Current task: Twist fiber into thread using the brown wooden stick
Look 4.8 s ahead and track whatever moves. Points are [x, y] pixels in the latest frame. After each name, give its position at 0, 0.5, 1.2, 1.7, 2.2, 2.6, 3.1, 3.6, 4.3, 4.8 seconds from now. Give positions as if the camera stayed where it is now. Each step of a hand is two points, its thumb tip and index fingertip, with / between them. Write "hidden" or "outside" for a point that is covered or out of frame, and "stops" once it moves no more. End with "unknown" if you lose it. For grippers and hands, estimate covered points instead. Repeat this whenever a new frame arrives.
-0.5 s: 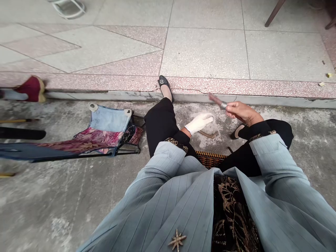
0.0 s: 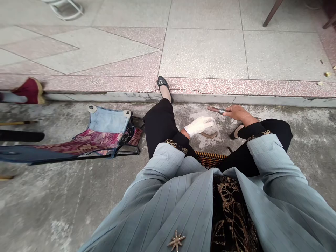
brown wooden stick wound with grey thread: [225, 113] [223, 111] [223, 111] [224, 121] [222, 114] [222, 114] [224, 125] [224, 112] [226, 104] [224, 120]
right hand: [223, 114]/[225, 114] [221, 114]/[220, 116] [223, 115]/[221, 118] [222, 124]/[225, 125] [222, 116]/[225, 119] [219, 116]/[224, 119] [226, 127]/[227, 129] [222, 113]/[225, 115] [225, 106]/[224, 109] [221, 123]/[224, 123]

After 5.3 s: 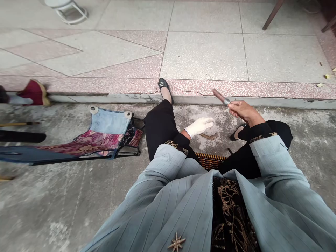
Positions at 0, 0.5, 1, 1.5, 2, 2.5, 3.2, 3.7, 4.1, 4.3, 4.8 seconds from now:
brown wooden stick wound with grey thread: [228, 104] [224, 121] [226, 105] [224, 117] [220, 116] [221, 111] [222, 116] [224, 120] [224, 127] [222, 132] [224, 113]
right hand: [226, 106]/[225, 108] [222, 124]/[224, 124] [225, 109]/[225, 111] [221, 119]/[224, 120] [217, 119]/[221, 122] [218, 109]/[220, 116] [220, 118]/[222, 123] [218, 121]/[225, 121] [219, 130]/[227, 131] [219, 134]/[226, 135] [219, 113]/[226, 115]

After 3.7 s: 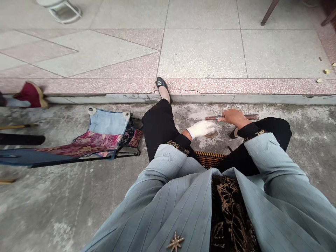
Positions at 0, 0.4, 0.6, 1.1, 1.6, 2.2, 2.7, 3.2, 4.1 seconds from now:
brown wooden stick wound with grey thread: [223, 118] [223, 125] [221, 130] [223, 111] [224, 126] [221, 127] [221, 110] [224, 125] [223, 113]
right hand: [217, 120]/[224, 120] [218, 129]/[226, 129] [218, 133]/[225, 133] [218, 111]/[225, 113] [219, 128]/[228, 128] [219, 130]/[224, 132] [218, 110]/[222, 115] [219, 130]/[228, 129] [218, 115]/[225, 117]

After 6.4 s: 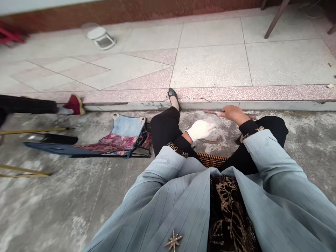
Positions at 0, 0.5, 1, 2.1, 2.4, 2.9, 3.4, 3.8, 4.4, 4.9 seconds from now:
brown wooden stick wound with grey thread: [222, 113] [221, 123] [229, 77] [223, 90] [223, 107] [222, 87] [220, 111] [225, 78] [227, 106] [223, 88]
left hand: [214, 128]/[211, 128] [213, 117]/[212, 117] [218, 108]/[216, 110] [213, 106]/[211, 110] [211, 105]/[211, 107] [212, 103]/[212, 108] [210, 107]/[210, 109] [215, 103]/[214, 109] [209, 108]/[208, 110] [213, 107]/[212, 111]
right hand: [216, 114]/[223, 116] [221, 125]/[221, 127] [225, 78]/[228, 86] [220, 92]/[226, 96] [218, 111]/[224, 111] [221, 88]/[225, 94] [218, 111]/[222, 114] [224, 79]/[224, 85] [223, 108]/[226, 110] [222, 89]/[227, 93]

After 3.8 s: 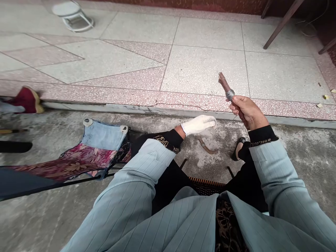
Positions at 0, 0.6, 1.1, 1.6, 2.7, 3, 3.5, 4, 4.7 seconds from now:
brown wooden stick wound with grey thread: [231, 97] [228, 122] [227, 105] [225, 131] [226, 124] [229, 110] [226, 118] [230, 105] [226, 136]
curved brown wooden spindle piece: [206, 148] [206, 148] [206, 148] [206, 148] [206, 148] [206, 148] [205, 139] [205, 136] [197, 141]
left hand: [219, 123]/[216, 128] [210, 124]/[208, 125] [215, 125]/[212, 128] [211, 125]/[210, 126] [214, 129]/[210, 131] [216, 121]/[215, 125] [215, 129]/[211, 132] [216, 119]/[214, 124] [216, 125]/[213, 128]
right hand: [231, 98]/[228, 103] [223, 125]/[226, 126] [226, 107]/[230, 111] [223, 134]/[226, 134] [222, 128]/[226, 128] [229, 116]/[226, 118] [224, 121]/[227, 123] [230, 109]/[225, 112] [226, 139]/[228, 139]

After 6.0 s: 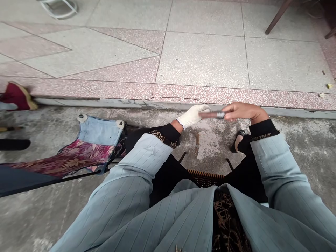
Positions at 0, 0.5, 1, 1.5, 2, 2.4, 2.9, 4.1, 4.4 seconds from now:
brown wooden stick wound with grey thread: [223, 115] [226, 105] [222, 120] [224, 104] [221, 127] [230, 93] [225, 128] [226, 101] [227, 104]
curved brown wooden spindle piece: [198, 143] [204, 137] [203, 135] [203, 133] [195, 136] [196, 135] [200, 132] [202, 133] [199, 135]
left hand: [212, 112]/[211, 117] [218, 123]/[215, 128] [212, 113]/[211, 117] [214, 117]/[212, 122] [215, 120]/[214, 122] [218, 121]/[216, 126] [212, 115]/[211, 118] [215, 118]/[214, 122] [215, 123]/[214, 126]
right hand: [224, 119]/[224, 121] [224, 108]/[226, 108] [224, 125]/[223, 126] [223, 106]/[222, 103] [224, 130]/[216, 129] [226, 94]/[225, 95] [225, 132]/[221, 130] [225, 104]/[221, 102] [224, 108]/[223, 106]

